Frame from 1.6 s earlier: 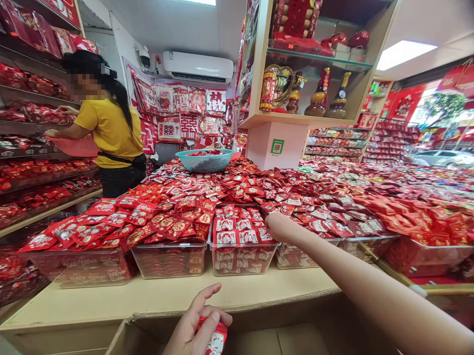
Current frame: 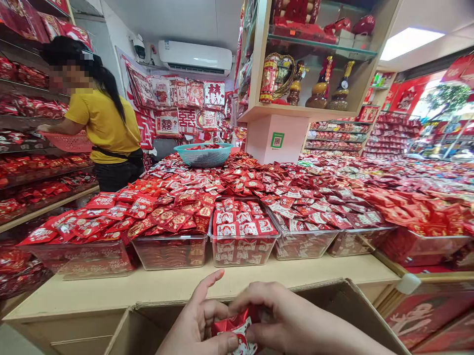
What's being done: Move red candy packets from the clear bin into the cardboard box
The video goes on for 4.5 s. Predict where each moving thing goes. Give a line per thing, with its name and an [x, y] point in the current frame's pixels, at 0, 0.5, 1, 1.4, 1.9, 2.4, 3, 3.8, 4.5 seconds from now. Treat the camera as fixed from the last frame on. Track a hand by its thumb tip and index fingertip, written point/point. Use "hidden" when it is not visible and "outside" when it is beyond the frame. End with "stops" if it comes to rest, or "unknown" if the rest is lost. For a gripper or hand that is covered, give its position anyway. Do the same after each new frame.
red and white candy packet: [238, 335] [259, 206] [259, 212] hidden hidden hidden hidden hidden hidden
red and white candy packet: hidden hidden hidden outside outside outside [246, 333] [244, 340] [250, 327]
left hand: [241, 334]/[220, 274] [212, 283]/[203, 267] [216, 290]/[211, 273] [209, 285]/[208, 268] [211, 287]/[210, 267] [229, 322]/[236, 309] [246, 316]/[247, 308] [258, 348]/[250, 315] [246, 310]/[241, 291]
right hand: [248, 344]/[233, 313] [264, 209]/[266, 215] [267, 210]/[264, 211] [259, 224]/[255, 225] outside outside [255, 348]/outside [255, 346]/[254, 329] [259, 316]/[257, 315]

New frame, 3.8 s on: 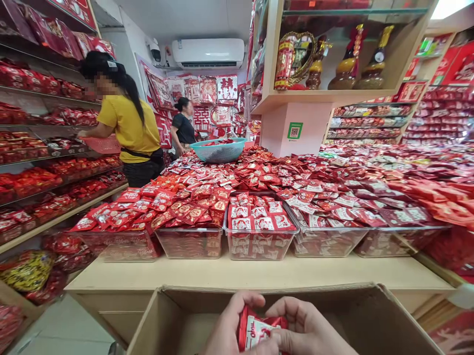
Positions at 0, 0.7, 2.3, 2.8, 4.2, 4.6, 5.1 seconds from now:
red and white candy packet: [258, 331] [264, 320] [261, 208] hidden hidden hidden hidden
red and white candy packet: outside outside outside outside [256, 294] [255, 302] [257, 310]
left hand: [273, 341]/[265, 308] [261, 302]/[255, 283] [252, 312]/[256, 310] [226, 274]/[230, 267] [249, 286]/[231, 256] [249, 288]/[234, 260] [255, 293]/[239, 266]
right hand: [270, 338]/[269, 322] [274, 310]/[272, 309] [269, 210]/[264, 203] [255, 293]/[251, 296] [255, 280]/[259, 278] [262, 284]/[270, 288] [262, 293]/[270, 297]

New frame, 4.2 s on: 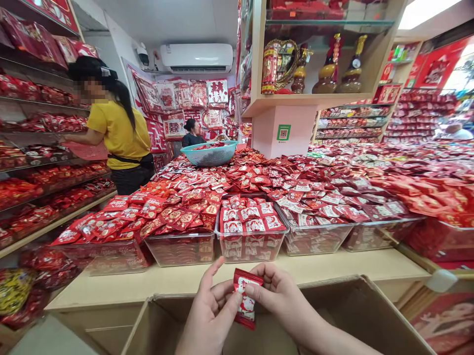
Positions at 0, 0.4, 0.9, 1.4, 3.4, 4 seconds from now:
red and white candy packet: [246, 297] [245, 305] [247, 313] [277, 199] [268, 211] [268, 211]
left hand: [240, 290]/[223, 260] [241, 292]/[226, 265] [246, 297]/[231, 271] [232, 284]/[226, 270] [216, 277]/[219, 269] [239, 291]/[244, 283]
right hand: [246, 283]/[251, 281] [253, 287]/[261, 290] [252, 295]/[261, 299] [286, 199]/[287, 194] outside [244, 272]/[243, 279]

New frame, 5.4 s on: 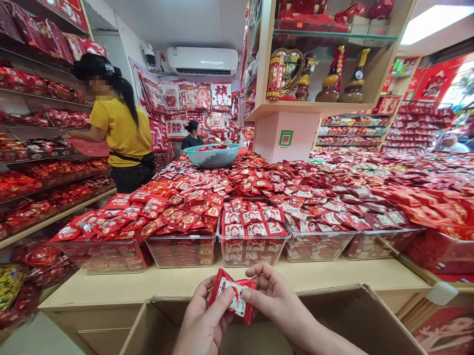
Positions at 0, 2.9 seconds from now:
left hand: [236, 287]/[226, 277] [254, 346]/[255, 329]

